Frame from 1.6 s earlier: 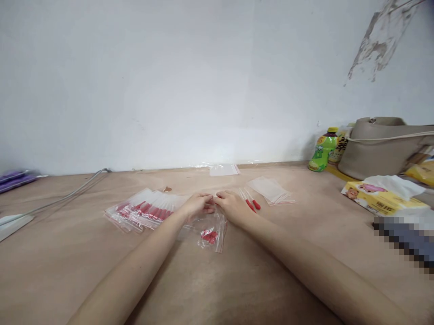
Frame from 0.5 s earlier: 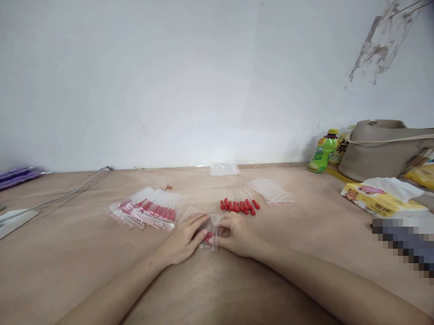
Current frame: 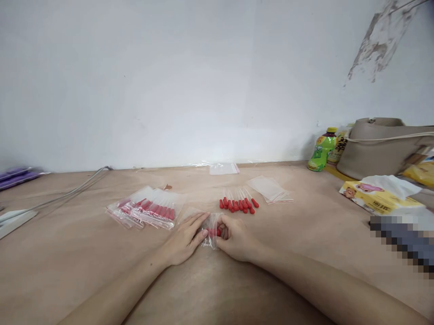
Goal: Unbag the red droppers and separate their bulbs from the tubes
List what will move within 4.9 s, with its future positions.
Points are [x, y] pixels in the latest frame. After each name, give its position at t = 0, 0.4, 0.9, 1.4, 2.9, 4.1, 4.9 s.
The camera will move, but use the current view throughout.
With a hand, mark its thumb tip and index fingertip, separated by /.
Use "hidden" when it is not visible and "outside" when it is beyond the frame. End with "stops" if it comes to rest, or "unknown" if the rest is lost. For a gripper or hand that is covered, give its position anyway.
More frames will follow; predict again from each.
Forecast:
clear zip bag: [201, 229] [202, 228] [204, 230] [205, 232] [283, 190] stops
clear zip bag: [167, 209] [167, 209] [167, 209] [167, 209] [171, 207] [196, 207] [197, 206]
bunch of red-bulb droppers: [212, 230] [227, 210] [242, 199] hidden hidden hidden hidden
left hand: [206, 232]/[211, 214] [204, 234]/[210, 214] [208, 236]/[215, 219] [210, 245]/[222, 230] [184, 222]/[187, 213] [194, 216]/[194, 221] [199, 217]/[202, 220]
right hand: [218, 237]/[216, 234] [235, 208]/[234, 204] [245, 193]/[236, 190] [231, 214]/[225, 211] [294, 199]/[292, 196] [209, 219]/[209, 219] [208, 214]/[210, 214]

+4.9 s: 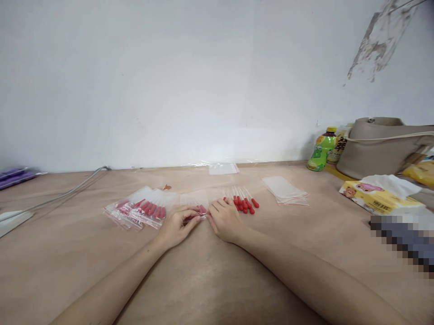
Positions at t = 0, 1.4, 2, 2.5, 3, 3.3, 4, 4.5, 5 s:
clear zip bag: [197, 207] [198, 231] [200, 232] [197, 231] [198, 230] [197, 229] [197, 232] [193, 233] [193, 233]
bunch of red-bulb droppers: [199, 209] [198, 234] [203, 233] [200, 232] [207, 230] [211, 227] [231, 201] [211, 196] [214, 199]
left hand: [199, 217]/[202, 220] [194, 221]/[201, 213] [199, 241]/[205, 221] [198, 241]/[200, 219] [197, 239]/[200, 215] [198, 239]/[200, 215] [195, 243]/[200, 216] [201, 193]/[205, 197] [215, 191]/[214, 200]
right hand: [207, 215]/[210, 215] [214, 231]/[218, 236] [208, 248]/[210, 224] [210, 238]/[205, 228] [213, 228]/[209, 222] [210, 233]/[212, 222] [237, 197]/[237, 191] [214, 195]/[207, 193] [220, 205]/[212, 204]

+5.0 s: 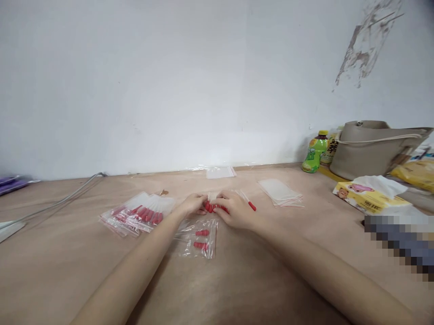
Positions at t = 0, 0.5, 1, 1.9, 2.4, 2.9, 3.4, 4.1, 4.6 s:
bunch of red-bulb droppers: [198, 239] [198, 239] [198, 239] [209, 236] [218, 233] [232, 200] [211, 187] [210, 195] [210, 201]
left hand: [212, 196]/[211, 204] [206, 200]/[204, 209] [198, 249]/[206, 224] [201, 253]/[207, 225] [201, 253]/[208, 228] [201, 253]/[208, 232] [201, 254]/[207, 233] [208, 190]/[206, 189] [203, 197]/[200, 195]
right hand: [217, 209]/[209, 209] [223, 228]/[220, 230] [210, 244]/[213, 242] [210, 251]/[211, 239] [225, 239]/[220, 231] [233, 190]/[232, 188] [216, 182]/[210, 177] [218, 202]/[213, 205] [216, 208]/[219, 205]

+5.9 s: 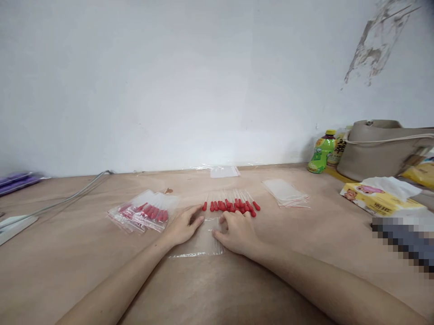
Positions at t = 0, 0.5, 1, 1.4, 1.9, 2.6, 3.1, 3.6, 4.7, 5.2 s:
clear zip bag: [197, 237] [206, 253] [268, 169] [284, 191] stops
clear zip bag: hidden [161, 211] [161, 211] [161, 211] [161, 207] [173, 226] [246, 249] [239, 244] [239, 239] [236, 240]
bunch of red-bulb droppers: hidden hidden hidden hidden hidden [169, 227] [235, 250] [233, 249] [233, 246] [231, 244]
left hand: [203, 217]/[205, 205] [209, 234]/[212, 219] [195, 215]/[194, 203] [200, 219]/[199, 208] [163, 220]/[164, 221] [159, 226]/[161, 229] [218, 237]/[219, 235] [225, 235]/[215, 219] [223, 231]/[217, 216] [214, 231]/[212, 225]
right hand: [216, 232]/[222, 225] [219, 244]/[222, 228] [287, 168]/[284, 163] [288, 194]/[284, 196] [228, 241]/[226, 244] [236, 223]/[233, 226] [235, 256]/[230, 237] [234, 248]/[226, 231] [224, 229]/[221, 235] [227, 231]/[224, 233]

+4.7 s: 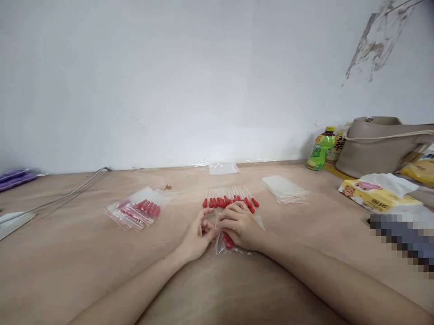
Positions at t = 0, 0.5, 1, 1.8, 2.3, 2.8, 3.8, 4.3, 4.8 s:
bunch of red-bulb droppers: [231, 242] [229, 240] [228, 240] [226, 234] [209, 226] [174, 188] [200, 201] stops
left hand: [221, 228]/[215, 213] [212, 228]/[210, 222] [211, 229]/[219, 235] [222, 237]/[225, 237] [201, 229]/[204, 227] [172, 197]/[171, 192] [195, 208]/[201, 200] [198, 206]/[201, 200] [200, 206]/[200, 200]
right hand: [222, 226]/[220, 231] [225, 227]/[223, 230] [238, 235]/[238, 229] [240, 235]/[241, 229] [241, 239]/[241, 230] stops

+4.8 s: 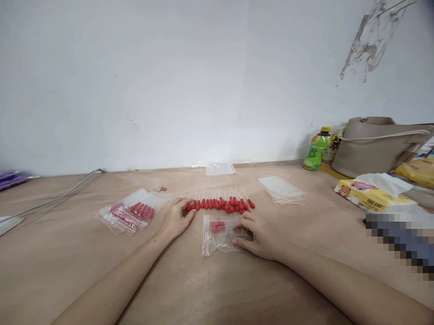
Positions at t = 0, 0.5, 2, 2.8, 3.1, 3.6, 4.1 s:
clear zip bag: [227, 235] [227, 235] [227, 236] [227, 235] [227, 236] [225, 243] [228, 245]
bunch of red-bulb droppers: [221, 226] [221, 226] [172, 188] [207, 199] [203, 202] stops
left hand: [195, 208]/[195, 202] [200, 226]/[203, 224] [165, 191]/[169, 184] [208, 203]/[213, 198] [209, 229]/[216, 215] [205, 255]/[216, 229] [196, 238]/[203, 215]
right hand: [236, 242]/[236, 233] [237, 242]/[234, 230] [237, 246]/[228, 227] [236, 247]/[228, 230] [236, 249]/[227, 231] [236, 254]/[229, 226] [242, 223]/[244, 224]

